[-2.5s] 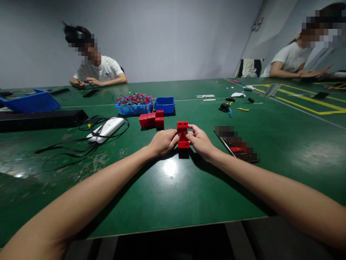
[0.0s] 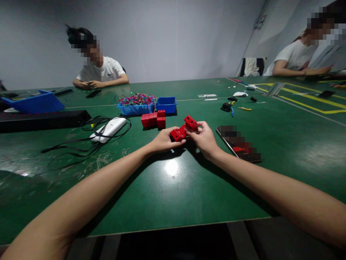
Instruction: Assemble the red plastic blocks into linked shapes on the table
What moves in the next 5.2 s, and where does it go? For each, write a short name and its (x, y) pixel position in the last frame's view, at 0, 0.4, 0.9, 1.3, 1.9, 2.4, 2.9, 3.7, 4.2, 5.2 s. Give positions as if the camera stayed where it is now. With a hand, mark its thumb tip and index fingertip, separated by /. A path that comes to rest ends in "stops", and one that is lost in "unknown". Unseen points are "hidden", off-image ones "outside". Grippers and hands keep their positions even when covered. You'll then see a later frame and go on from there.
left hand: (185, 143)/(184, 134) (175, 138)/(176, 125) (174, 137)/(174, 127) (175, 138)/(177, 127) (182, 133)/(180, 139) (182, 134)/(180, 139) (182, 132)/(179, 142) (182, 132)/(181, 140) (183, 134)/(182, 139) (186, 152)/(191, 131)
right hand: (184, 130)/(194, 126) (182, 134)/(187, 130) (182, 134)/(181, 130) (183, 132)/(182, 129) (184, 131)/(190, 120) (183, 132)/(183, 122) (185, 132)/(181, 120) (186, 134)/(181, 119) (185, 133)/(185, 123) (184, 131)/(188, 122)

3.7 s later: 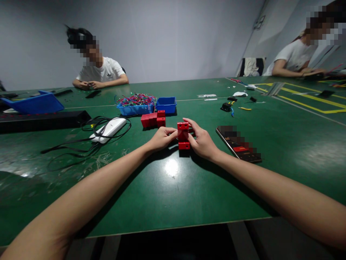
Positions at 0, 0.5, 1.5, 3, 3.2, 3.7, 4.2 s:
red U-shaped plastic base block: (183, 136) (183, 135) (181, 136) (180, 134) (173, 140) (180, 131) (181, 133)
left hand: (182, 132)/(181, 140) (183, 134)/(181, 139) (186, 152)/(191, 131) (181, 141)/(180, 129) (183, 146)/(181, 138) (184, 146)/(180, 120) (179, 138)/(178, 127)
right hand: (186, 134)/(181, 119) (185, 133)/(185, 123) (184, 131)/(188, 122) (181, 139)/(180, 129) (180, 143)/(176, 133) (179, 137)/(183, 129) (180, 140)/(182, 123)

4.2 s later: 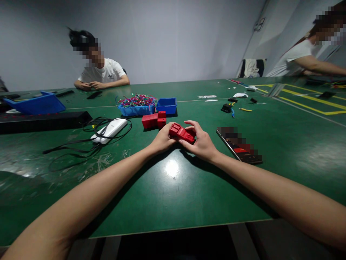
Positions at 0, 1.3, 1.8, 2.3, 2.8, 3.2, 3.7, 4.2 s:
red U-shaped plastic base block: (182, 134) (185, 134) (183, 134) (188, 141) (188, 133) (187, 131) (185, 127) (185, 128)
left hand: (180, 139)/(179, 128) (182, 139)/(182, 120) (177, 138)/(182, 130) (188, 148)/(189, 132) (188, 145)/(186, 128) (188, 145)/(185, 135) (181, 139)/(186, 134) (176, 131)/(176, 120)
right hand: (181, 142)/(183, 124) (187, 141)/(187, 126) (185, 140)/(187, 125) (181, 146)/(182, 131) (186, 138)/(191, 120) (189, 133)/(190, 122) (196, 120)/(192, 120) (187, 126)/(192, 123)

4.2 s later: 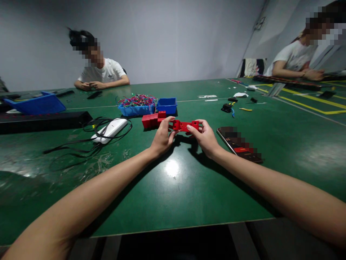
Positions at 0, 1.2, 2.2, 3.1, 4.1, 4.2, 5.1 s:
red U-shaped plastic base block: (185, 127) (184, 136) (186, 136) (184, 136) stops
left hand: (177, 130)/(176, 119) (181, 132)/(181, 126) (183, 135)/(183, 139) (183, 133)/(182, 141) (146, 116)/(144, 109) (143, 116)/(143, 111) (135, 118)/(136, 116)
right hand: (188, 126)/(193, 123) (184, 134)/(184, 128) (186, 133)/(184, 126) (185, 137)/(183, 126) (183, 137)/(182, 127) stops

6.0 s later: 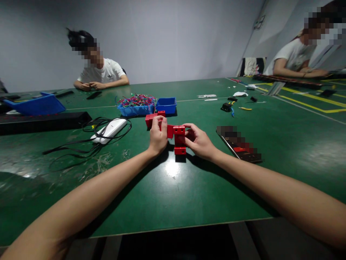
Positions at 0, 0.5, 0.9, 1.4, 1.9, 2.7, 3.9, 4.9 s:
flat red plug-in block: (169, 131) (174, 131) (174, 130) (182, 127) (189, 125) (190, 130) stops
left hand: (164, 119)/(166, 120) (172, 122)/(174, 122) (185, 137)/(182, 128) (184, 136)/(180, 131) (180, 134)/(177, 126) (180, 135)/(176, 125) (180, 134)/(177, 125) (182, 133)/(180, 128)
right hand: (180, 139)/(181, 129) (180, 136)/(180, 129) (181, 137)/(182, 122) (181, 132)/(180, 132) (193, 123)/(194, 124) (187, 135)/(188, 127) (188, 125)/(192, 124) (184, 131)/(188, 127)

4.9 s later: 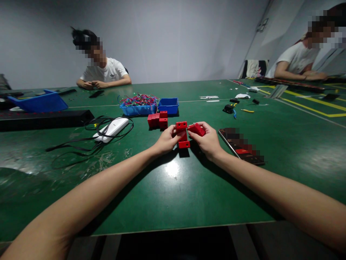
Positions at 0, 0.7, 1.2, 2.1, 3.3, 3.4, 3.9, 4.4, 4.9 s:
flat red plug-in block: (197, 130) (197, 130) (197, 130) (196, 131) (191, 128) (190, 129) (190, 133) (188, 135) (186, 137)
right hand: (188, 132)/(192, 128) (188, 131)/(191, 129) (188, 133)/(188, 126) (185, 133)/(191, 124) (186, 132)/(190, 124) (185, 134)/(189, 125) (191, 125)/(187, 132) (188, 128)/(185, 135) (185, 130)/(183, 132)

